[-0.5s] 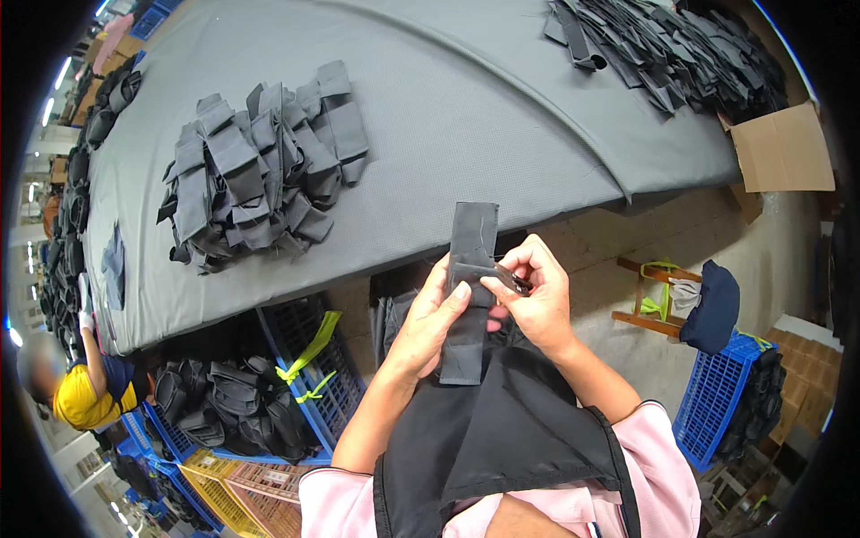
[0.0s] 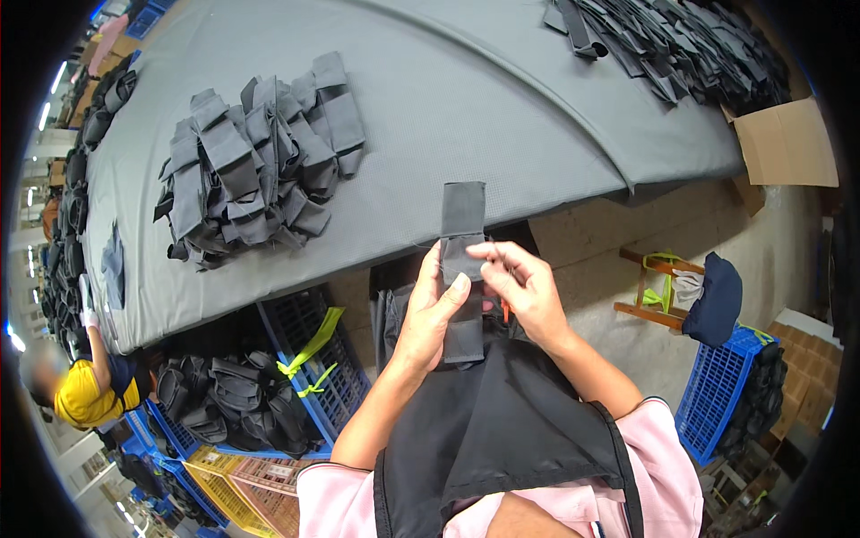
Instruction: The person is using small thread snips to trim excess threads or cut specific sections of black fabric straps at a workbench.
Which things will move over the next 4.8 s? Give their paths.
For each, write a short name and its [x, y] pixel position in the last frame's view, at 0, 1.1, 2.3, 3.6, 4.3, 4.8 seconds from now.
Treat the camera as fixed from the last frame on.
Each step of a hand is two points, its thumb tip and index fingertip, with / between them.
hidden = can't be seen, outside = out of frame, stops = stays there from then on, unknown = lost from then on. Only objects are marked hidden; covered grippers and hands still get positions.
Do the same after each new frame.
black fabric strap: [462, 270] [460, 261] [454, 277] [466, 278] stops
small thread snips: [503, 280] [507, 280] [499, 298] [495, 255] [489, 258] [514, 259]
left hand: [466, 272]/[454, 237] [464, 271]/[452, 241] [460, 291]/[460, 256] [470, 292]/[457, 243] [477, 298]/[462, 251] [470, 292]/[462, 252]
right hand: [485, 270]/[477, 251] [503, 286]/[506, 269] [504, 310]/[502, 293] [497, 266]/[503, 245] [501, 267]/[494, 246] [495, 258]/[497, 243]

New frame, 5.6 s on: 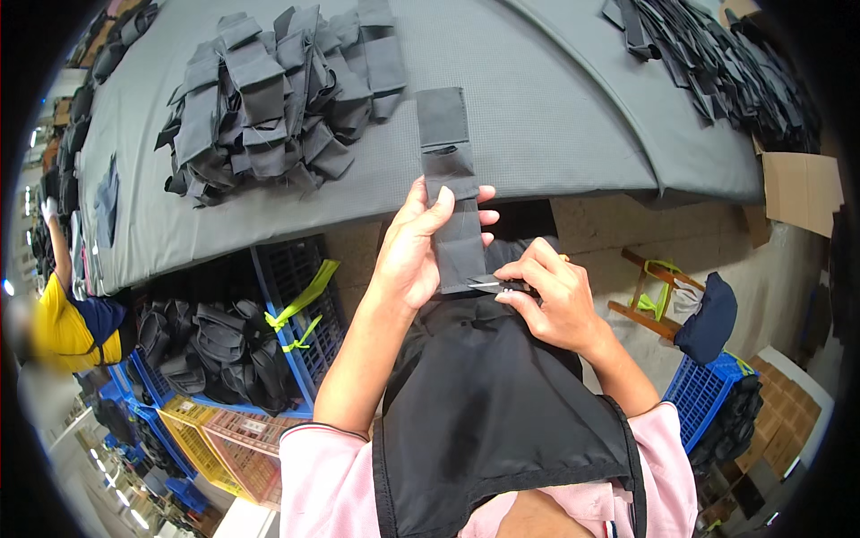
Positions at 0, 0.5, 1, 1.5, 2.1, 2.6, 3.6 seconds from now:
small thread snips: [500, 285] [516, 288] [496, 291] [480, 288] [502, 290] [473, 343] [522, 272]
right hand: [505, 297]/[508, 275] [512, 299]/[517, 280] [497, 300]/[502, 280] [487, 298]/[488, 277] [503, 297]/[506, 276] [490, 311]/[484, 303] [518, 279]/[527, 255]

